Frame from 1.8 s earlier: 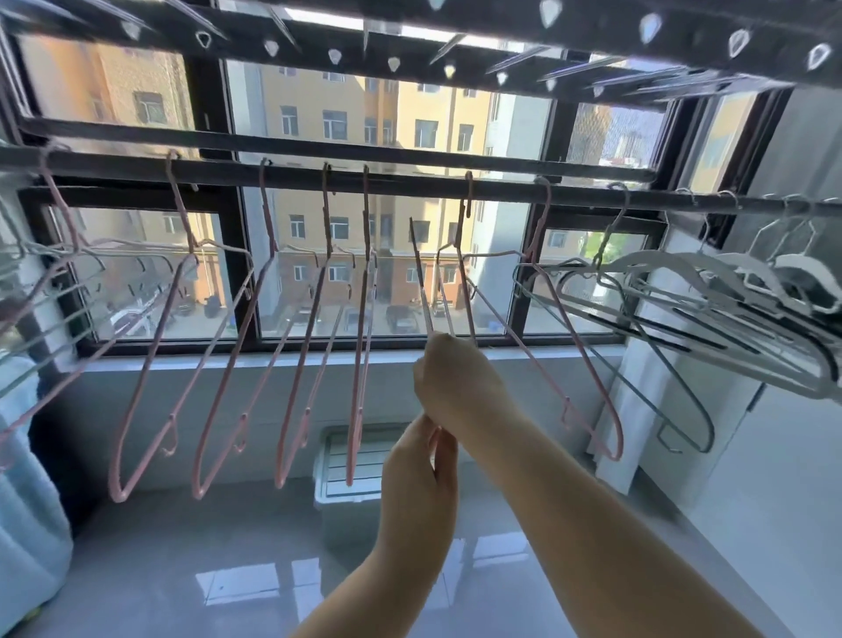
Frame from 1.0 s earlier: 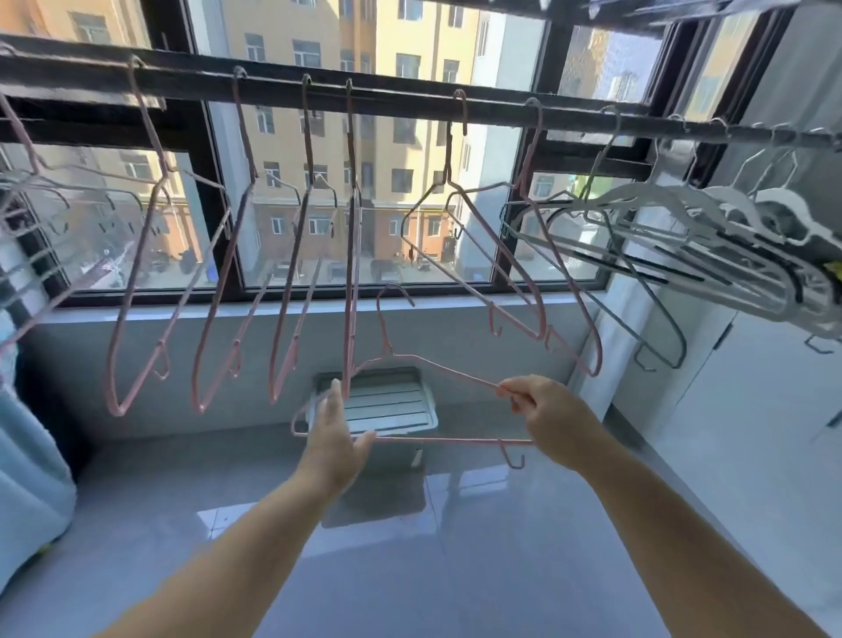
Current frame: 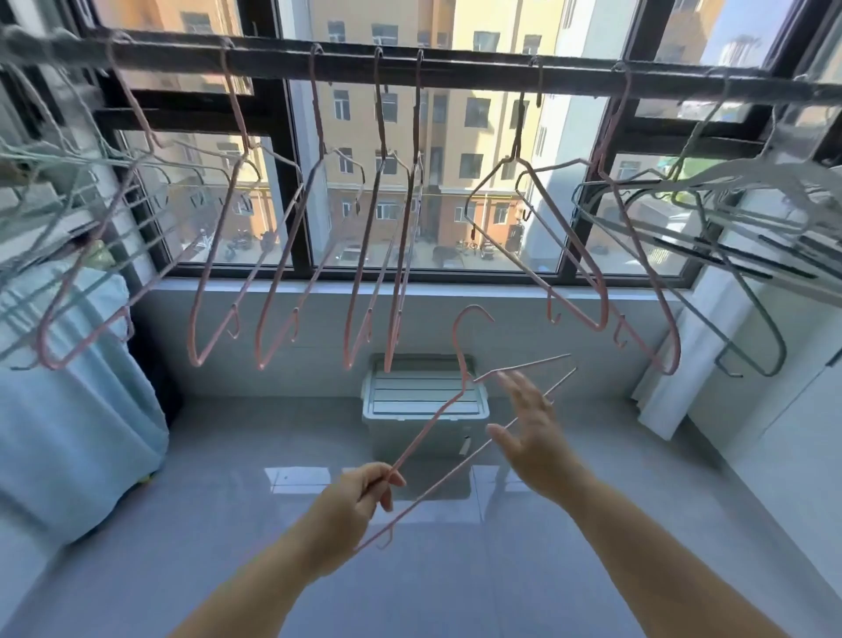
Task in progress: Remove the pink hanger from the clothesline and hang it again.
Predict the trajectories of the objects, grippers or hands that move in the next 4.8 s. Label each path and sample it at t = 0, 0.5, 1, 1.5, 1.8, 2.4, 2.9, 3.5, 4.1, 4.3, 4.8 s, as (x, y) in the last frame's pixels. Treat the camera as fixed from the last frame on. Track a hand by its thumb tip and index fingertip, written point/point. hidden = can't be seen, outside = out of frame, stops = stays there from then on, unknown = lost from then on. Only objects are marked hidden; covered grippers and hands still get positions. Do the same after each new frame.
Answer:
pink wire hanger: (454, 428) (474, 371) (446, 312) (458, 254) (459, 237) (456, 248) stops
pink wire hanger: (533, 237) (533, 237) (533, 237) (533, 237) (533, 237) (533, 237) (533, 223) (517, 190) (522, 359) (489, 396) (467, 439)
left hand: (379, 482)/(404, 489) (446, 470)/(474, 454) (456, 448)/(454, 381) (514, 436)/(499, 335) (462, 362)/(453, 289) (468, 369)/(445, 307) (596, 347)/(577, 291) (540, 322)/(559, 249) (463, 384)/(442, 336) (407, 402)/(392, 351) (370, 442)/(382, 443)
right hand: (490, 423)/(495, 370) (453, 402)/(448, 379) (447, 260)/(436, 249) (463, 211)/(446, 193) (465, 175)/(446, 171) (550, 187)/(547, 157) (557, 235)/(546, 218) (524, 182)/(516, 176) (570, 372)/(552, 359) (606, 415)/(577, 408) (598, 432)/(574, 405)

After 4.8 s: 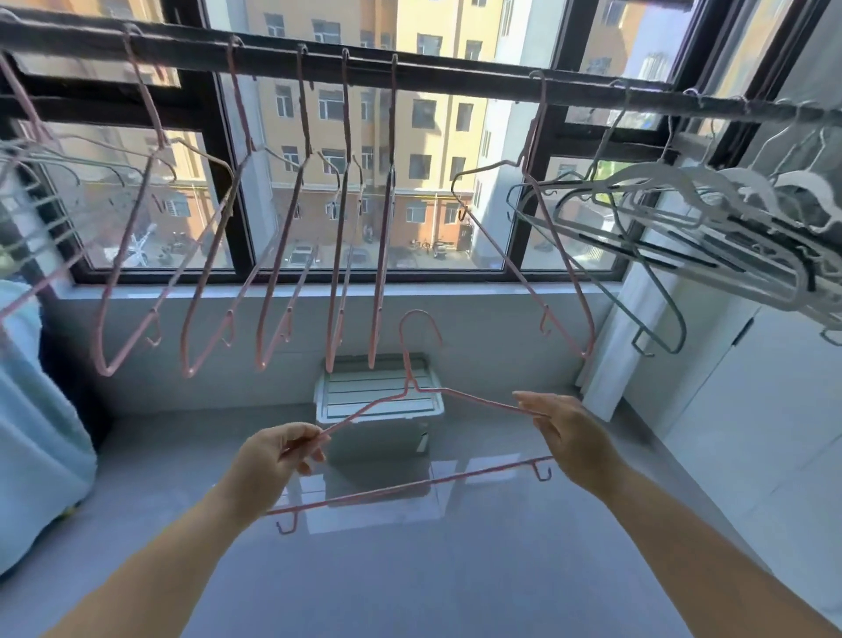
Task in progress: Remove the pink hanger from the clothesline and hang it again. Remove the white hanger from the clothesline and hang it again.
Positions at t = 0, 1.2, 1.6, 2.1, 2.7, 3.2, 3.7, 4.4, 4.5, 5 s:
pink wire hanger: (414, 434) (458, 238) (470, 219) (451, 254) stops
pink wire hanger: (533, 250) (533, 250) (533, 250) (533, 250) (541, 239) (495, 233) (478, 261) stops
gray-green wire hanger: (612, 263) (612, 263) (612, 263) (612, 263) (612, 263) (612, 263) (618, 258) (565, 235) (561, 234) (573, 258)
left hand: (316, 445)/(329, 445) (483, 313)/(467, 245) (500, 333)/(492, 261) (484, 349)/(483, 300) (608, 371)/(611, 339) (522, 351)/(543, 340) (611, 402)/(611, 362) (601, 337)/(643, 315) (589, 338)/(629, 314) (581, 394)/(532, 379)
right hand: (536, 417)/(514, 393) (450, 177)/(444, 165) (469, 155)/(457, 155) (536, 185)/(535, 160) (554, 268)/(545, 250) (494, 260)/(485, 243) (652, 268)/(643, 254) (563, 268)/(546, 237) (554, 269)/(538, 237) (672, 237)/(677, 198)

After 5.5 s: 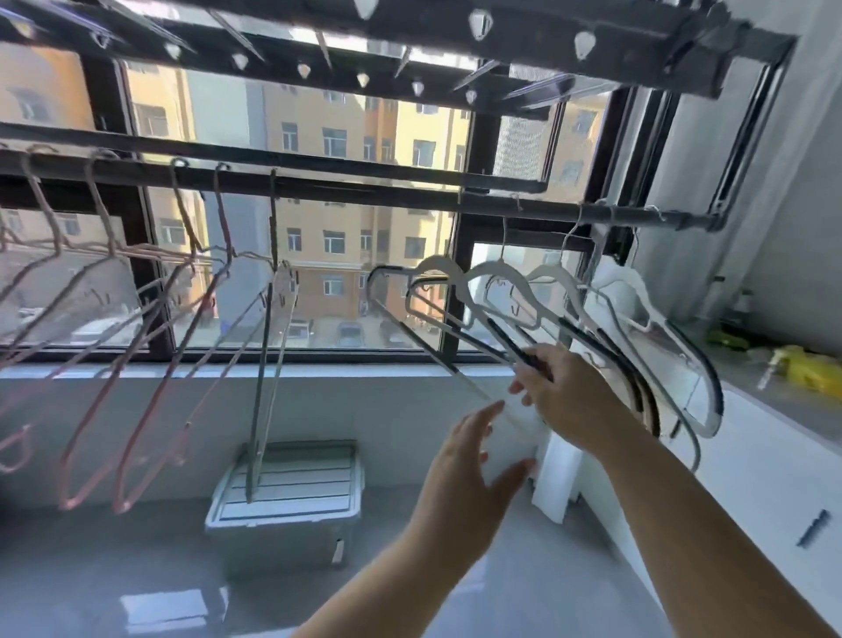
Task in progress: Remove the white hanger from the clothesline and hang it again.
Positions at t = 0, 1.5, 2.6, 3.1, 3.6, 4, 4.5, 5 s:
white hanger with black grips: (460, 329) (372, 397) (365, 427) (366, 358) (345, 308) (338, 318) (360, 327) (360, 327)
white hanger with black grips: (539, 322) (539, 322) (539, 322) (539, 322) (539, 322) (539, 322) (539, 322) (501, 326)
left hand: (533, 453)/(508, 391) (333, 431)/(288, 383) (331, 491)/(342, 476) (381, 488)/(363, 385) (385, 412)/(352, 338) (372, 426)/(354, 356) (460, 445)/(455, 363) (602, 440)/(572, 374)
right hand: (513, 359)/(507, 368) (475, 391)/(462, 403) (339, 447)/(352, 418) (345, 354)/(354, 308) (343, 304)/(334, 288) (335, 315)/(331, 294) (462, 335)/(458, 300) (548, 354)/(537, 341)

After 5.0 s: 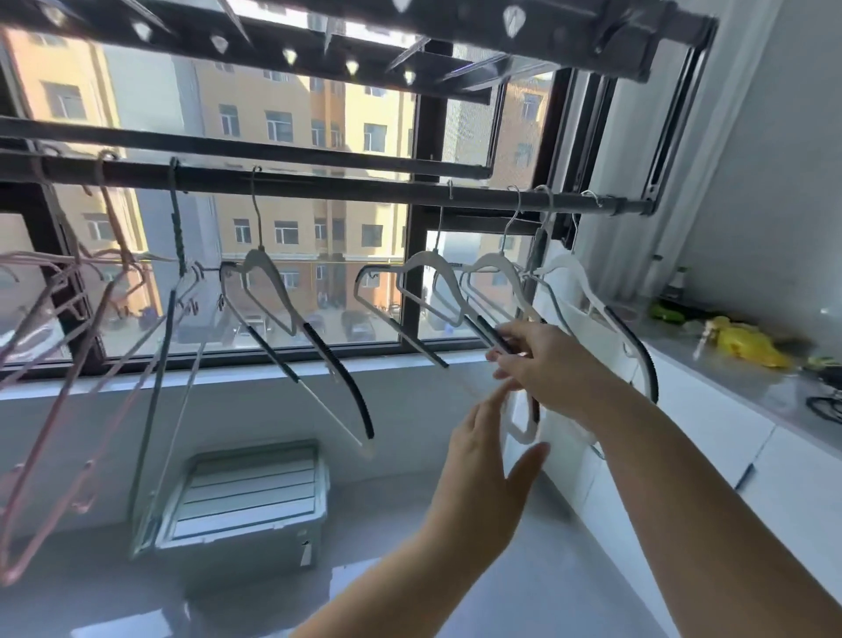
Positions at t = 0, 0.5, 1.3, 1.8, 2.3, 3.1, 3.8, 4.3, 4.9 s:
white hanger with black grips: (447, 322) (395, 305) (358, 512) (354, 523) (375, 479) (391, 389) (345, 308) (345, 319) (365, 342)
left hand: (548, 438)/(517, 372) (488, 434)/(457, 364) (296, 507)/(260, 468) (259, 535)/(261, 554) (351, 566)/(370, 540) (461, 552)/(417, 458) (447, 442)/(402, 360) (441, 415)/(397, 340) (424, 453)/(407, 377)
right hand: (494, 350)/(483, 336) (417, 291)/(408, 303) (461, 482)/(438, 492) (459, 480)/(439, 453) (363, 524)/(355, 544) (408, 400)/(395, 397) (369, 299)/(363, 310) (355, 300)/(349, 323) (497, 327)/(496, 293)

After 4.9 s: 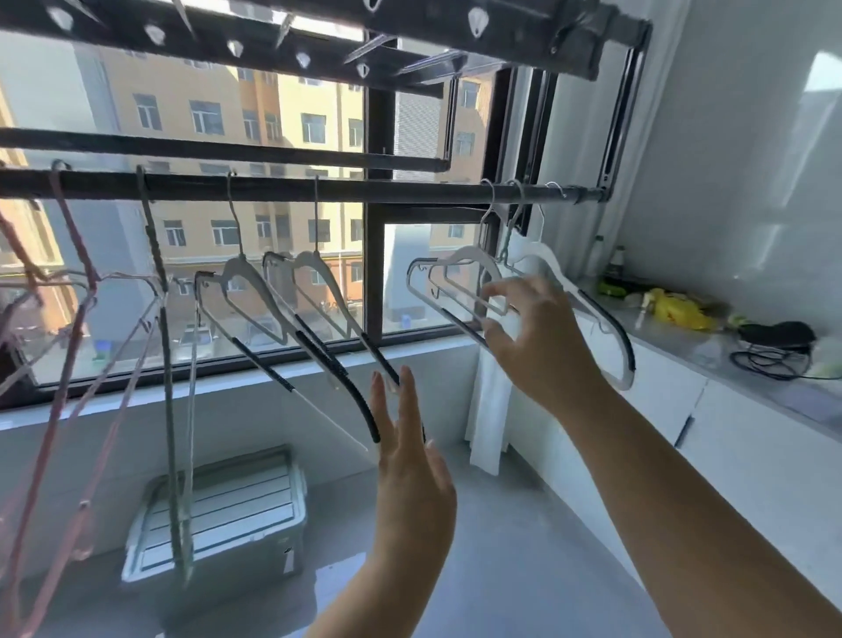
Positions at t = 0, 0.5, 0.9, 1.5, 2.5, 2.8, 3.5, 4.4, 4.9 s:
white hanger with black grips: (467, 283) (484, 309) (485, 306) (418, 321) (410, 349) stops
gray-green wire hanger: (507, 263) (507, 263) (507, 263) (507, 263) (501, 310) (460, 311) (518, 339) stops
white hanger with black grips: (579, 303) (579, 303) (579, 303) (579, 303) (579, 303) (579, 303) (575, 302) (506, 333) (536, 395)
left hand: (428, 441)/(414, 370) (579, 450)/(546, 383) (568, 398)/(571, 381) (502, 412)/(516, 397) (544, 411)/(533, 366) (521, 425)/(499, 380) (636, 375)/(618, 348) (545, 392)/(510, 356) (427, 447)/(398, 417)
right hand: (486, 316)/(482, 284) (519, 359)/(513, 339) (512, 315)/(506, 337) (450, 331)/(437, 330) (501, 334)/(485, 316) (467, 345)/(448, 326) (577, 307)/(569, 317) (542, 319)/(527, 322) (605, 361)/(612, 376)

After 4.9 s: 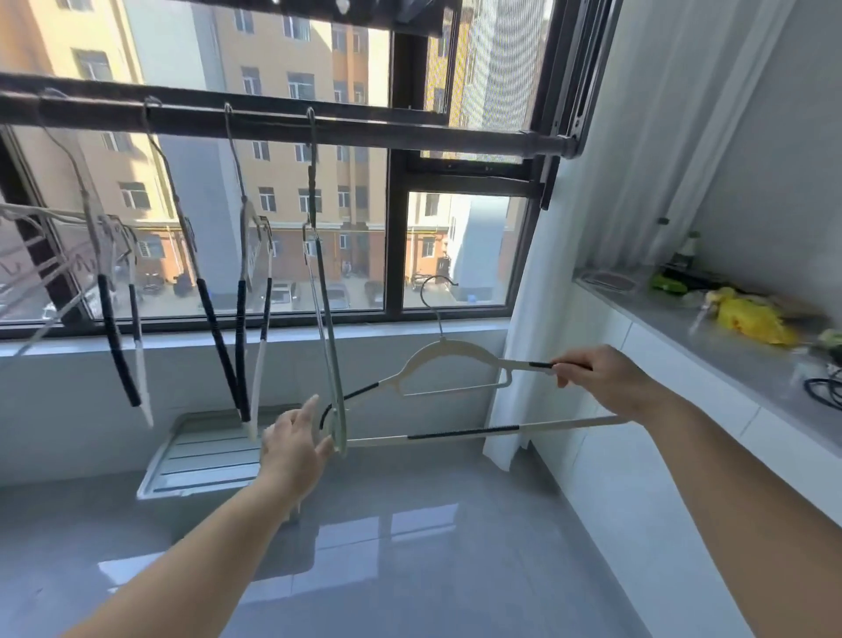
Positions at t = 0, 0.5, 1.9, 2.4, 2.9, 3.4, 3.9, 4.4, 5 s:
gray-green wire hanger: (326, 322) (326, 322) (326, 322) (326, 322) (326, 322) (313, 304) (352, 266) (400, 287) (418, 292)
white hanger with black grips: (454, 392) (453, 423) (522, 260) (508, 274) (480, 278) stops
left hand: (331, 430)/(311, 393) (322, 466)/(326, 473) (585, 402)/(588, 332) (577, 424)/(562, 343) (382, 343)/(309, 265) (357, 423)/(341, 361) (406, 408)/(389, 336) (452, 422)/(437, 353) (480, 415)/(469, 346)
right hand: (553, 363)/(552, 382) (552, 379)/(543, 384) (548, 247)/(523, 242) (527, 269)/(515, 257) (435, 267)/(441, 236) (325, 319)/(318, 303) (376, 295)/(354, 269) (421, 309)/(397, 287) (443, 306)/(423, 287)

